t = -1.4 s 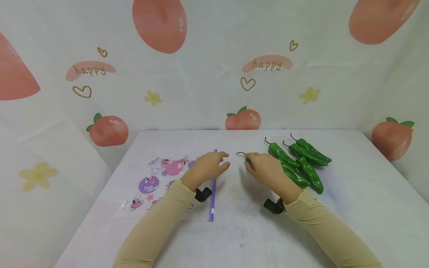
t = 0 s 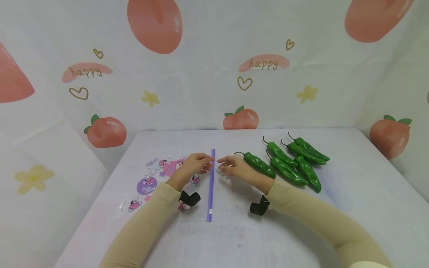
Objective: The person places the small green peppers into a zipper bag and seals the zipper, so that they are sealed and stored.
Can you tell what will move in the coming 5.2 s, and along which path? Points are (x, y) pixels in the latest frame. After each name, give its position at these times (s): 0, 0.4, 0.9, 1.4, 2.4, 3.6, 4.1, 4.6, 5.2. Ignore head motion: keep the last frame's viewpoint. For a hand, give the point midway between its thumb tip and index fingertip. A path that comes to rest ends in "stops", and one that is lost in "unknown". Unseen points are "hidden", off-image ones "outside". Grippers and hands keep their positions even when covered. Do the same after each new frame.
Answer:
clear cartoon-printed zipper bag with purple zipper: (166, 180) (166, 180) (166, 180) (166, 179) (166, 180) (166, 179) (166, 178) (175, 186) (176, 186)
left hand: (210, 162) (209, 165) (208, 166) (208, 167) (212, 170) (210, 170) (208, 170) (200, 163) (200, 165)
right hand: (217, 166) (214, 169) (213, 172) (212, 174) stops

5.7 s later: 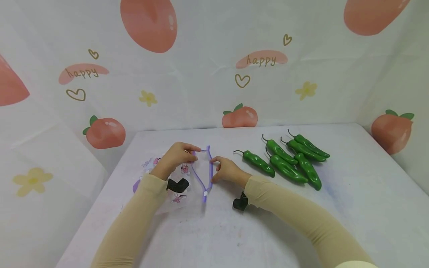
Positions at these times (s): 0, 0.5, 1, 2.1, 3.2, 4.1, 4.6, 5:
clear cartoon-printed zipper bag with purple zipper: (174, 177) (173, 174) (172, 172) (178, 180) (178, 181) (180, 181) stops
left hand: (196, 155) (195, 151) (195, 148) (200, 160) (203, 161) (203, 159) stops
right hand: (208, 172) (208, 172) (207, 172) (209, 173) (215, 164) (238, 145) (249, 145) (252, 153)

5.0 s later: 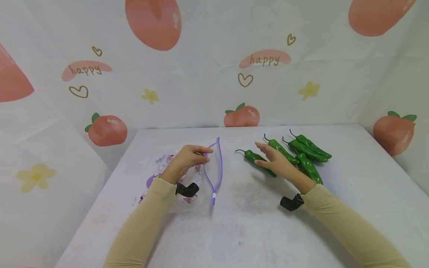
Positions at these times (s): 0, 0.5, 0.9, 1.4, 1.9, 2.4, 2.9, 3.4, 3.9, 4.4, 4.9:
small green pepper: (258, 161) (258, 161) (258, 162) (257, 162) (256, 163) (255, 164) (255, 165) (255, 162) (255, 157) (253, 154) (249, 156)
right hand: (254, 153) (255, 158) (253, 161) (252, 162) (253, 163) (253, 165) (253, 165) (252, 163) (254, 157) (253, 155) (248, 157)

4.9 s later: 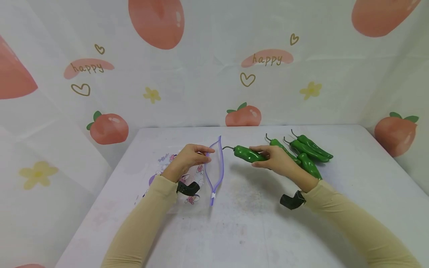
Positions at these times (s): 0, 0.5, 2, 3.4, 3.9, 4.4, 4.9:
small green pepper: (251, 156) (246, 161) (234, 173) (230, 178) (228, 178) (226, 176) (223, 177)
right hand: (249, 157) (245, 163) (233, 174) (230, 180) (229, 180) (230, 177) (230, 176)

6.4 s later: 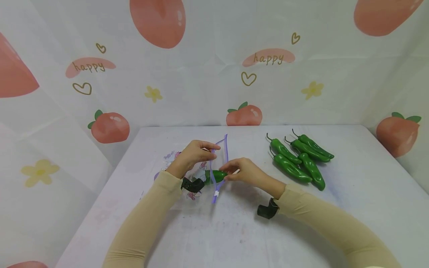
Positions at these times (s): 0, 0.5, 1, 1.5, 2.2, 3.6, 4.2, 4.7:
right hand: (221, 176) (219, 179) (219, 179) (223, 173) (236, 159) (277, 149) (281, 159) (282, 163)

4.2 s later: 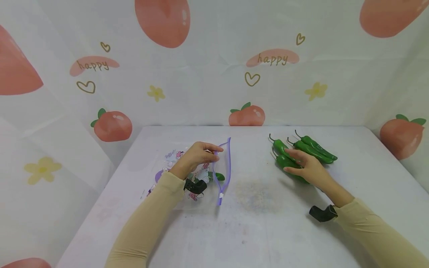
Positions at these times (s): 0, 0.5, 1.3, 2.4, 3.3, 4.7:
small green pepper: (290, 165) (291, 167) (291, 170) (290, 171) (288, 169) (273, 168)
right hand: (284, 160) (284, 164) (287, 169) (286, 172) (284, 169) (270, 167)

